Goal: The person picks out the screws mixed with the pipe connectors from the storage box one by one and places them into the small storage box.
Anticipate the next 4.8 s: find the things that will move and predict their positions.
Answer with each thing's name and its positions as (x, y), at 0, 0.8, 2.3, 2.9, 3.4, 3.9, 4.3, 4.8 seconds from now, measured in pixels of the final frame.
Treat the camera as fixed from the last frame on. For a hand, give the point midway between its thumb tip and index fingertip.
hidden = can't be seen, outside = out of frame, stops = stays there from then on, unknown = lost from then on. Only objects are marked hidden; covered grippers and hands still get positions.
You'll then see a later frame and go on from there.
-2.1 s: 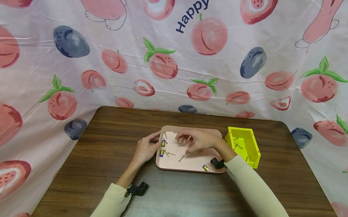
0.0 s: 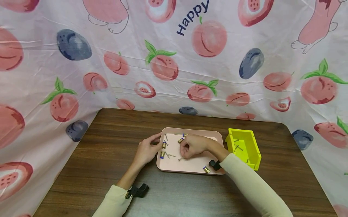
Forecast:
small metal screw: (181, 159) (184, 151) (206, 141) (221, 138) (233, 137) (240, 138) (243, 139) hidden
right hand: (179, 156) (181, 148) (203, 140) (218, 137) (229, 136) (236, 135) (238, 135) (234, 134)

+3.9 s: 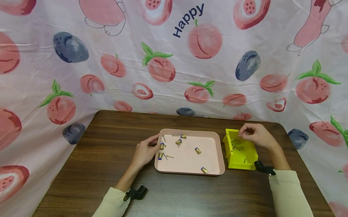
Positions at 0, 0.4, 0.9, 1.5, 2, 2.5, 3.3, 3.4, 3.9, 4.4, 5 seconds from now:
right hand: (233, 135) (235, 135) (231, 134) (217, 130) (208, 128) (196, 127) (181, 136) (180, 138) (177, 143) (176, 144) (178, 147)

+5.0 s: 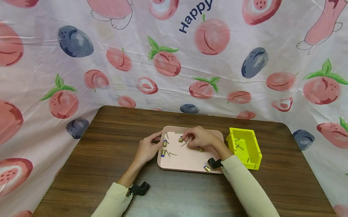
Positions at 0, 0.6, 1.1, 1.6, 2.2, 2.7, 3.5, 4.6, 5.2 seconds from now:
small metal screw: (184, 144) (184, 146) (184, 146) (186, 145) (189, 142) (195, 141) (215, 137) (239, 137) (243, 138)
right hand: (180, 142) (182, 144) (183, 145) (185, 143) (188, 142) (194, 139) (211, 136) (235, 136) (239, 136)

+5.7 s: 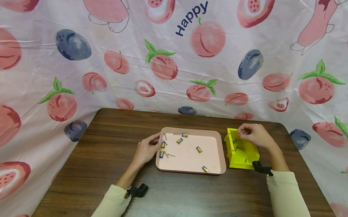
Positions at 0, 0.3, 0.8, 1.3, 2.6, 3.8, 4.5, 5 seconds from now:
small metal screw: (177, 134) (177, 134) (177, 134) (177, 134) (177, 134) hidden (173, 138) (173, 142)
right hand: (232, 135) (226, 134) (214, 132) (199, 129) (172, 137) (167, 138) stops

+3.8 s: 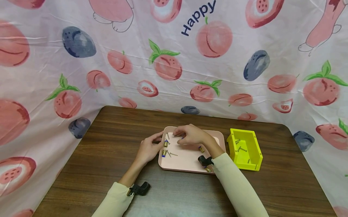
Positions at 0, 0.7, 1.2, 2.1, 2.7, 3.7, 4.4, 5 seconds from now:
small metal screw: hidden (176, 138) (175, 142) (174, 143) (176, 143) (185, 139) (195, 136) (207, 135)
right hand: (170, 139) (170, 138) (171, 140) (170, 141) (172, 142) (183, 139) (191, 136) (201, 136)

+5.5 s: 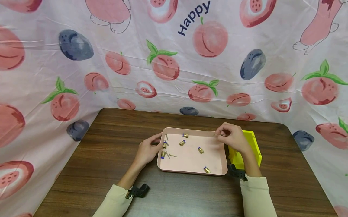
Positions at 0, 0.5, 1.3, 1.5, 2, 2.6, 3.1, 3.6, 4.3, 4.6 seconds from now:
small metal screw: (216, 135) (226, 135) (241, 136) (243, 138) hidden hidden hidden hidden hidden hidden
right hand: (210, 135) (220, 136) (235, 135) (237, 136) (238, 136) (232, 134) (221, 134) (211, 134) (194, 135) (187, 134)

